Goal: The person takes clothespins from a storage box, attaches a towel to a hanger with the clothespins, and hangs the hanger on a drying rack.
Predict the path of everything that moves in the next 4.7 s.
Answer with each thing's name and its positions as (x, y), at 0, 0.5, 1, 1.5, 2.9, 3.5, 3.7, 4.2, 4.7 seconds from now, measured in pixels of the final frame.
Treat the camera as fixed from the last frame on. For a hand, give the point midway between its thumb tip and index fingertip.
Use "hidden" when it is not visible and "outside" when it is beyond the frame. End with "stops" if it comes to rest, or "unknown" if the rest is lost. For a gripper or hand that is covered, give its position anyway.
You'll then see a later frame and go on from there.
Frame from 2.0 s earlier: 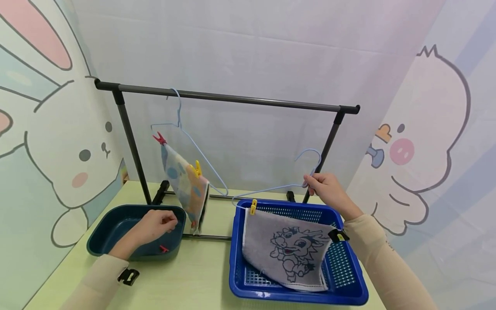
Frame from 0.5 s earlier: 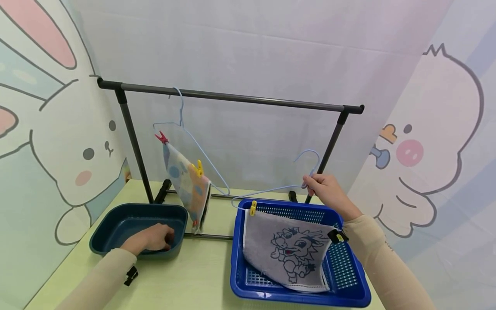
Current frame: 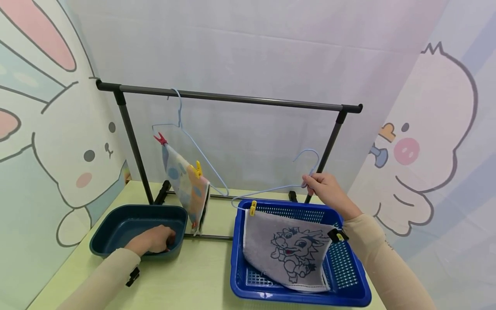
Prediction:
red clothespin: hidden hidden (171, 247) (171, 246) (169, 234) (170, 233) (171, 231) (169, 225) (177, 224)
left hand: (165, 251) (164, 251) (165, 249) (165, 249) (167, 238) (166, 237) (167, 235) (171, 232) (180, 230)

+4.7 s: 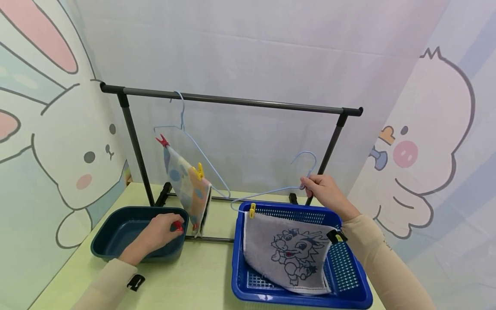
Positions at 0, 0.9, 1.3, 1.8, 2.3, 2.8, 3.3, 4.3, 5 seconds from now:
red clothespin: (178, 226) (191, 227) (198, 230) (209, 226) (218, 222) (231, 223) (243, 225) (254, 230) (260, 225)
light blue wire hanger: (294, 188) (294, 188) (294, 188) (293, 188) (294, 188) (292, 189) (293, 188) (294, 180) (290, 176)
gray towel with dragon print: (287, 253) (287, 254) (287, 253) (286, 253) (287, 254) (286, 254) (285, 254) (283, 246) (279, 243)
yellow clothespin: (252, 211) (252, 211) (252, 211) (251, 211) (252, 211) (251, 213) (250, 214) (246, 209) (241, 206)
left hand: (181, 232) (194, 236) (200, 237) (213, 234) (222, 228) (236, 228) (248, 230) (259, 234) (265, 231)
right hand: (305, 187) (306, 188) (306, 188) (305, 188) (305, 187) (304, 188) (304, 186) (305, 177) (301, 172)

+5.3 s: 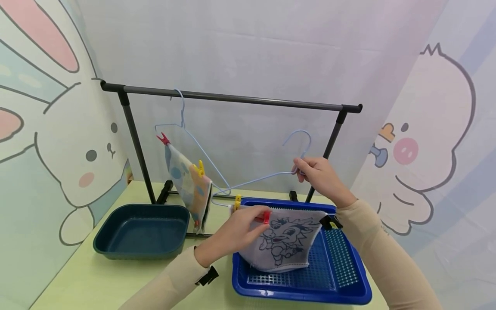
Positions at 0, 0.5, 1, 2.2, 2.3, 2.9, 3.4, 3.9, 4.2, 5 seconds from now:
red clothespin: (267, 218) (276, 211) (279, 208) (285, 214) (287, 215) (292, 215) (294, 214) (296, 214) (297, 214) (299, 209)
light blue wire hanger: (285, 173) (281, 172) (274, 172) (267, 175) (268, 175) (268, 173) stops
gray towel with dragon print: (276, 239) (273, 239) (270, 237) (267, 241) stops
yellow clothespin: (237, 202) (233, 203) (226, 201) (219, 204) (219, 204) (218, 203) (216, 199) stops
left hand: (272, 223) (283, 217) (286, 214) (292, 212) (293, 212) (299, 210) (302, 209) (303, 211) (304, 213) (308, 216)
right hand: (296, 168) (291, 168) (285, 169) (277, 173) (278, 172) (278, 170) stops

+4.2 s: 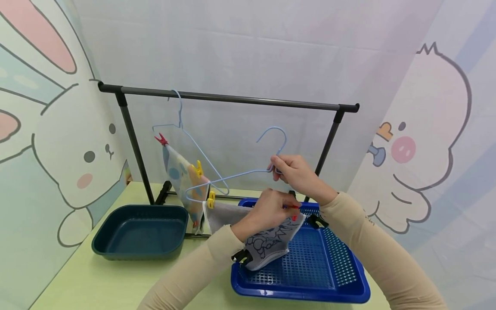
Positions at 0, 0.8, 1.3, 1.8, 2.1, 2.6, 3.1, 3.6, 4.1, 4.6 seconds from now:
red clothespin: (295, 214) (296, 209) (298, 209) (299, 209) (300, 211) (301, 213) (303, 213) (308, 216) (312, 220) (317, 221)
light blue wire hanger: (262, 171) (262, 171) (262, 172) (263, 172) (265, 173) (266, 173) (270, 175) (277, 177) (281, 180) (287, 183)
gray towel with dragon print: (262, 239) (264, 241) (264, 241) (265, 241) (266, 242) (264, 241) (266, 240) (268, 241) (270, 244) (274, 247)
yellow clothespin: (211, 199) (211, 200) (212, 201) (213, 201) (214, 201) (217, 201) (221, 202) hidden hidden hidden
left hand: (302, 212) (306, 216) (307, 216) (308, 216) (308, 216) (301, 214) (289, 206) (272, 184) (269, 180) (275, 191)
right hand: (271, 167) (272, 168) (272, 168) (273, 169) (274, 169) (276, 169) (280, 170) (285, 173) (291, 177) (296, 181)

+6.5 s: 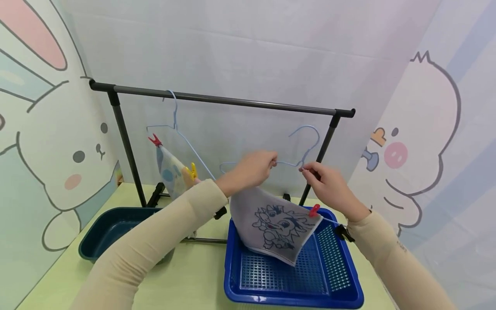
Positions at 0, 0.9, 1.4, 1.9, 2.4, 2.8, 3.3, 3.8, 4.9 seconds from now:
red clothespin: (315, 210) (303, 184) (297, 174) (293, 170) (291, 170) (292, 170) (290, 172) (290, 176) (286, 179)
light blue wire hanger: (291, 165) (277, 140) (275, 128) (272, 124) (267, 126) (266, 129) (263, 134) stops
gray towel with dragon print: (273, 225) (264, 203) (260, 196) (258, 193) (257, 196) (258, 197) (258, 200) stops
left hand: (276, 167) (263, 140) (261, 128) (258, 123) (254, 128) (252, 130) (250, 136) stops
right hand: (303, 174) (289, 147) (287, 137) (283, 132) (279, 133) (277, 135) (273, 140) (272, 142) (275, 149)

